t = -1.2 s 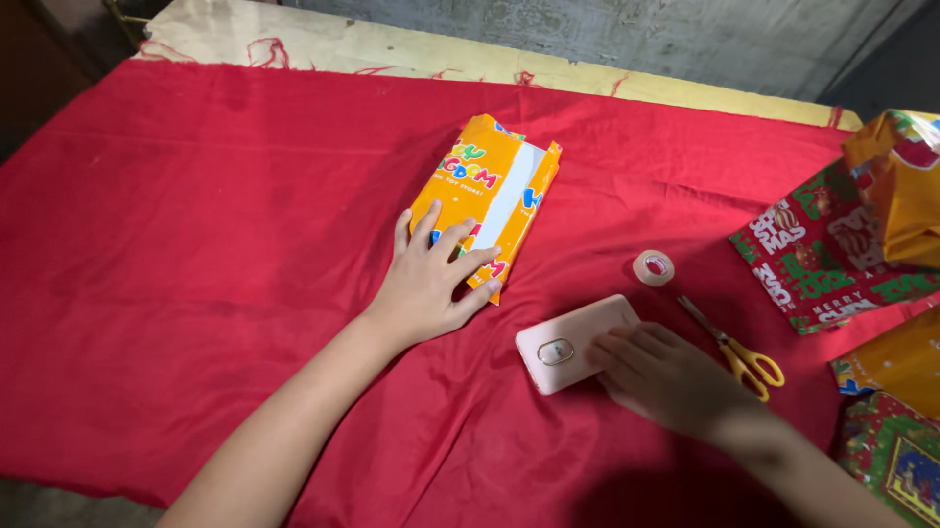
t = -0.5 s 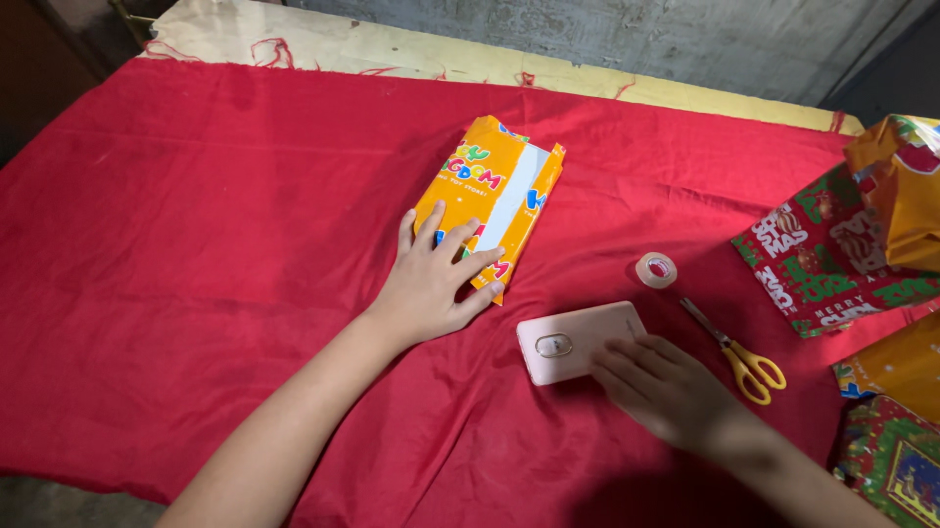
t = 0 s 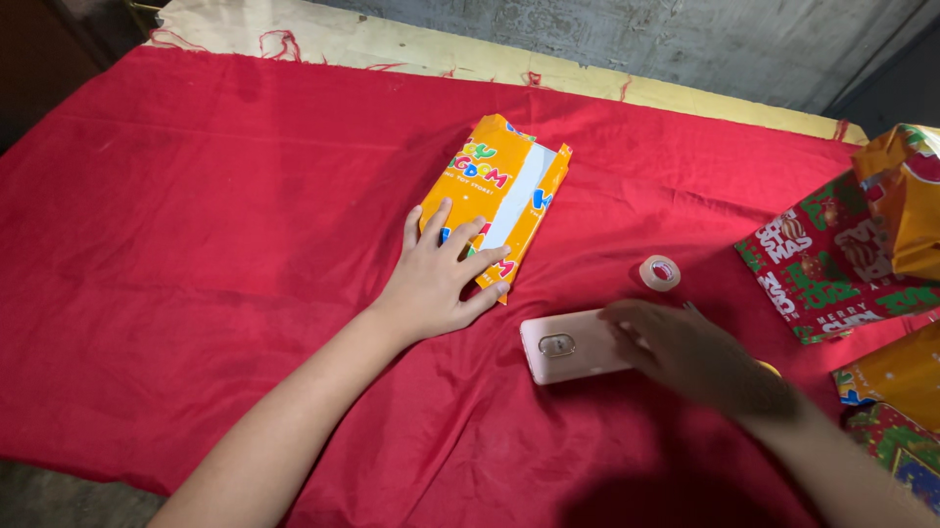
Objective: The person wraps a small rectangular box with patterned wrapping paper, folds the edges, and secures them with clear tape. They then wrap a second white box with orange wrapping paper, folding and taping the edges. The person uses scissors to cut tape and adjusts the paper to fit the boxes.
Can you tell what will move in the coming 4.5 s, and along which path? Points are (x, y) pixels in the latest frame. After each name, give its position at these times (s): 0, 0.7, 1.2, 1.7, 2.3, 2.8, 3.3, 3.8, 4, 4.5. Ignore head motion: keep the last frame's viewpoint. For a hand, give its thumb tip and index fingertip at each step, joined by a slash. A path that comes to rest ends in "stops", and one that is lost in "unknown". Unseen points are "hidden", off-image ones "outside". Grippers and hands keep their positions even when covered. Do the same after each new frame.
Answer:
box wrapped in orange paper: (493, 202) (493, 200) (503, 206) (499, 222) (479, 214) stops
left hand: (502, 290)/(501, 252) (506, 294)/(500, 251) (493, 282)/(476, 249) (411, 227)/(413, 199) (514, 287)/(511, 247) (490, 280)/(495, 248) (509, 253)/(527, 215) (532, 238)/(533, 216) (533, 237)/(532, 221) (539, 235)/(545, 217)
right hand: (617, 349)/(609, 323) (617, 381)/(601, 358) (618, 298)/(618, 301) (629, 238)/(621, 243) (610, 204)/(594, 202) (596, 218)/(591, 209) (585, 208)/(578, 204) (574, 216)/(573, 203) (574, 220)/(573, 208) (565, 225)/(567, 215)

